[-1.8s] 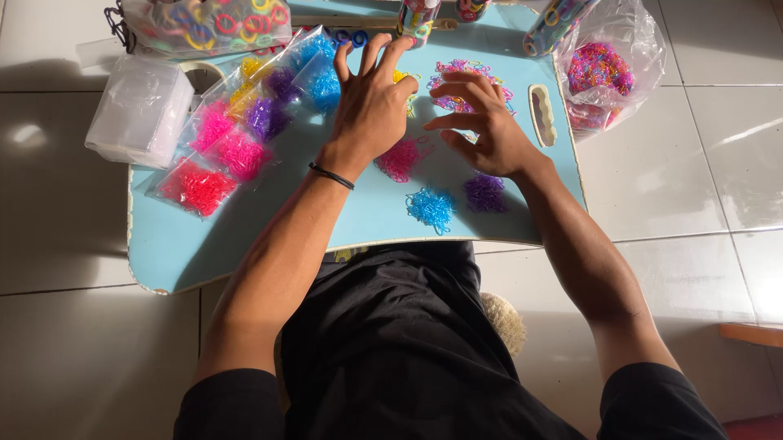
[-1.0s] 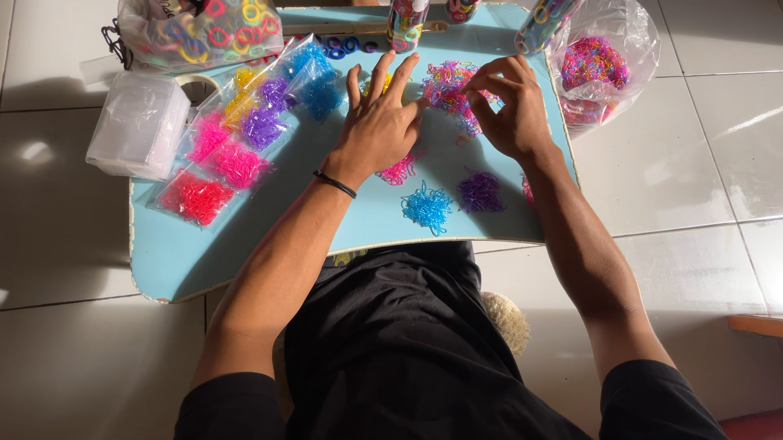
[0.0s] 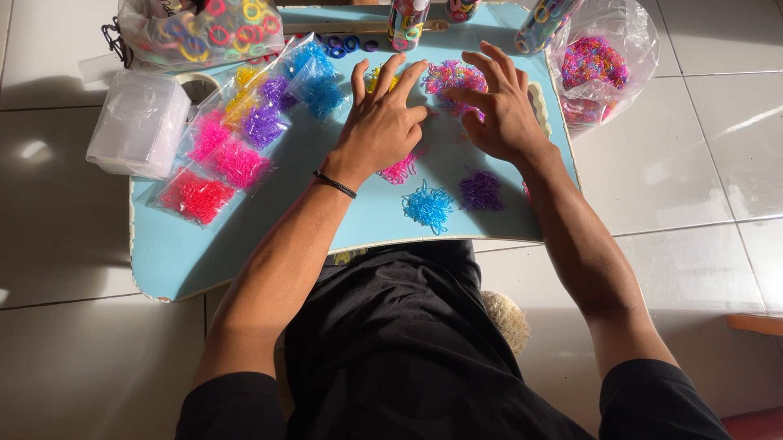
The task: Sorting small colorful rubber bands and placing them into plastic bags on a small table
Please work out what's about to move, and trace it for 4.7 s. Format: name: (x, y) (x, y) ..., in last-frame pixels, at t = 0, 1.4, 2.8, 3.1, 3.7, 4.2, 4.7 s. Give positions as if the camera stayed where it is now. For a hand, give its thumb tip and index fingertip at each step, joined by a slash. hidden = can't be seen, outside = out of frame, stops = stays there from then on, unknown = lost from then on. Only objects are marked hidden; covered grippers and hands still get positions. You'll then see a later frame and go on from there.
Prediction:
left hand: (412, 119)/(410, 126) (416, 132)/(422, 131) (442, 151)/(438, 146) (438, 145)/(426, 139) (538, 169)/(531, 172) (508, 164)/(532, 171) (461, 115)/(475, 107)
right hand: (476, 116)/(443, 98) (525, 151)/(532, 152) (572, 263)/(571, 268) (566, 260)/(566, 265) (550, 252)/(553, 259) (665, 87)/(647, 83) (513, 98)/(512, 87)

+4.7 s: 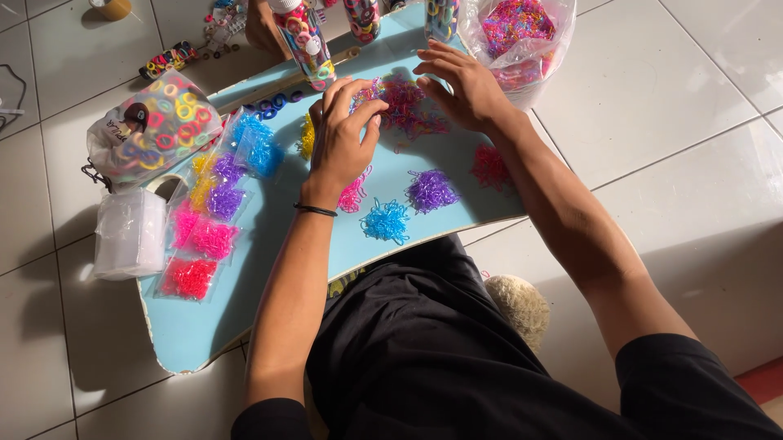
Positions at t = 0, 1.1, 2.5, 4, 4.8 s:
left hand: (376, 123)/(385, 110) (371, 128)/(383, 110) (362, 110)/(361, 103) (397, 168)/(403, 162) (340, 185)/(362, 178)

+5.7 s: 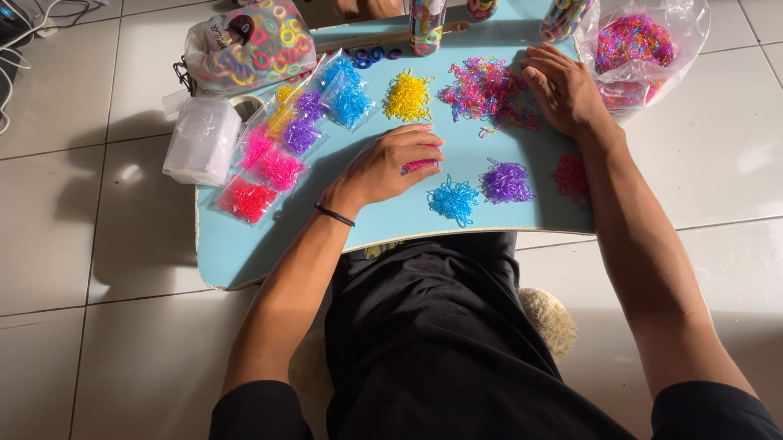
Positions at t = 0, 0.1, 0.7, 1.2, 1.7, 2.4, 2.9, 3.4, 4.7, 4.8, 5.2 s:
small clear plastic bag: hidden hidden hidden hidden (245, 123) (427, 114) (444, 96) (441, 116) (430, 271) (429, 269) (423, 260)
left hand: (437, 174)/(440, 160) (435, 169)/(441, 154) (181, 132)/(177, 133) (202, 131)/(203, 136) (216, 82)/(217, 99) (418, 99)/(416, 100) (407, 101)/(391, 84) (432, 134)/(414, 124) (429, 264)/(431, 243) (431, 257)/(433, 247) (425, 258)/(427, 231)
right hand: (524, 70)/(525, 65) (524, 68)/(524, 68) (523, 73)/(523, 66) (525, 73)/(526, 67) (532, 73)/(532, 58) (467, 157)/(449, 110) (497, 65)/(500, 47) (475, 104)/(473, 101) (418, 297)/(421, 268) (410, 284)/(420, 269) (402, 279)/(408, 260)

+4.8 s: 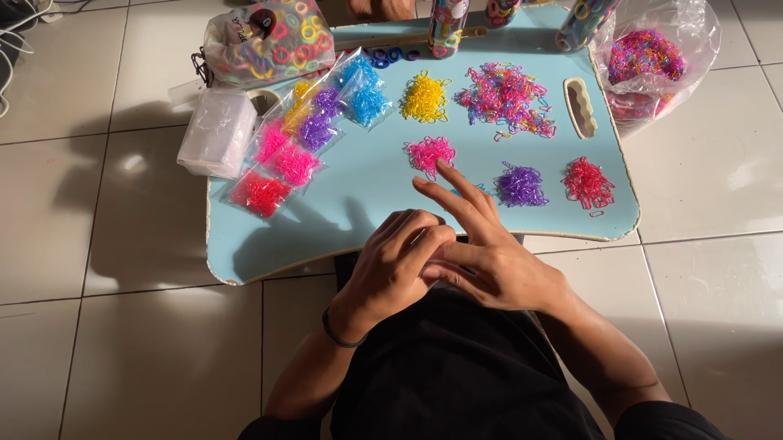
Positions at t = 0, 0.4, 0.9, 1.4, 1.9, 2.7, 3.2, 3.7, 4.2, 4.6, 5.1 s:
small clear plastic bag: (443, 262) (437, 253) (434, 262) (439, 266) (428, 247) (417, 237) (381, 159) (382, 159) (382, 159) (380, 158) (361, 159)
clump of yellow rubber bands: hidden hidden hidden hidden hidden hidden hidden (421, 92) (425, 80) (427, 69) (380, 100)
left hand: (444, 251)/(450, 240) (438, 252)/(443, 224) (425, 263)/(434, 246) (434, 288)/(441, 250) (413, 241)/(408, 228) (431, 233)/(433, 205) (393, 166)/(378, 133) (396, 169)/(377, 135) (399, 171)/(378, 137) (399, 170)/(376, 145) (389, 163)/(372, 145)
right hand: (424, 276)/(433, 263) (417, 271)/(422, 253) (425, 288)/(413, 271) (444, 293)/(428, 273) (459, 250)/(444, 241) (440, 255)/(430, 245) (432, 113)/(415, 73) (422, 92)/(416, 87) (423, 70)/(417, 63) (423, 58)/(422, 48) (385, 95)/(377, 88)

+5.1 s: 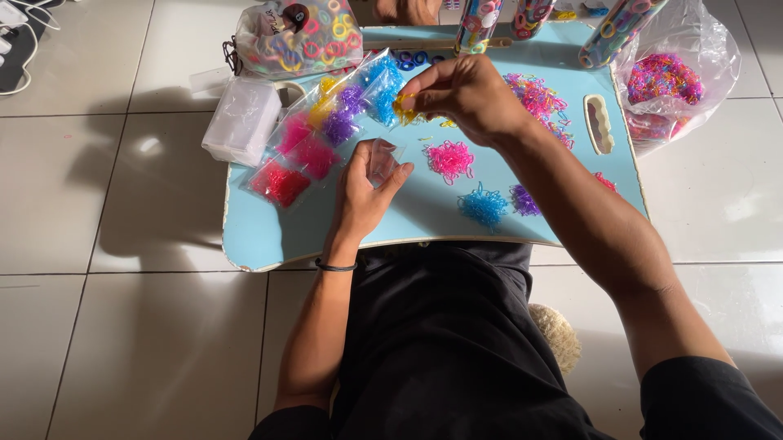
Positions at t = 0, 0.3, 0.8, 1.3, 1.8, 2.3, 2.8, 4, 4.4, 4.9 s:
small clear plastic bag: (382, 164) (382, 166) (381, 171) (385, 174) (383, 178) (383, 178) (387, 177) (326, 205) (352, 191) (360, 191)
clump of yellow rubber bands: (406, 108) (389, 144) (386, 164) (386, 173) (384, 180) (381, 184) (383, 187) (325, 215) (351, 200) (352, 199)
left hand: (410, 170)/(393, 152) (411, 167)/(386, 171) (411, 172)/(390, 163) (412, 173)/(394, 162) (412, 173)/(389, 168) (411, 172)/(393, 149) (414, 176)/(392, 152) (360, 201)/(320, 155) (382, 187)/(355, 141) (389, 190)/(361, 142)
right hand: (412, 104)/(405, 97) (388, 143)/(384, 134) (390, 160)/(382, 152) (397, 165)/(377, 167) (387, 158)/(377, 152) (398, 179)/(403, 170) (398, 156)/(399, 155) (407, 213)/(403, 209) (425, 170)/(409, 163) (430, 199)/(421, 200)

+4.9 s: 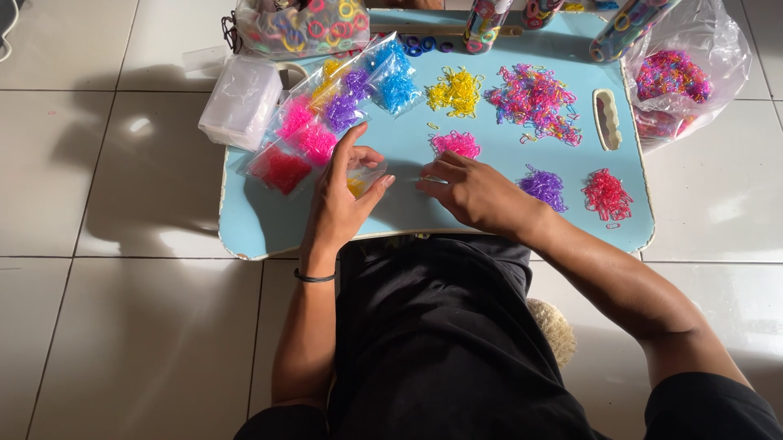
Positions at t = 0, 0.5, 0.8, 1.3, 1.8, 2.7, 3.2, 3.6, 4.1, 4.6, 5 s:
small clear plastic bag: (363, 178) (363, 177) (362, 179) (373, 163) (351, 150) (372, 179) (385, 155) (386, 153) (396, 157) stops
clump of yellow rubber bands: (355, 187) (356, 188) (356, 192) (367, 180) (349, 166) (371, 185) (382, 173) (386, 174) (391, 177) stops
clump of yellow rubber bands: hidden hidden hidden hidden hidden hidden hidden hidden (456, 89) (453, 67) (397, 119)
single yellow rubber band: (421, 180) (418, 181) (417, 182) (414, 183) (414, 183) (391, 170) hidden hidden hidden hidden hidden
left hand: (393, 179)/(366, 127) (390, 183)/(367, 130) (394, 183)/(365, 130) (399, 188)/(363, 133) (368, 169)/(363, 145) (398, 185)/(378, 156) (383, 191)/(377, 166) (384, 191)/(377, 171) (388, 193)/(380, 174) stops
right hand: (435, 189)/(425, 190) (418, 171)/(420, 173) (382, 158)/(377, 156) (399, 163)/(381, 125) (418, 179)/(420, 176) (402, 171)/(398, 165) (444, 106)/(430, 63) (475, 104)/(462, 65) (463, 86)/(456, 82) (449, 62)/(448, 50) (407, 120)/(397, 115)

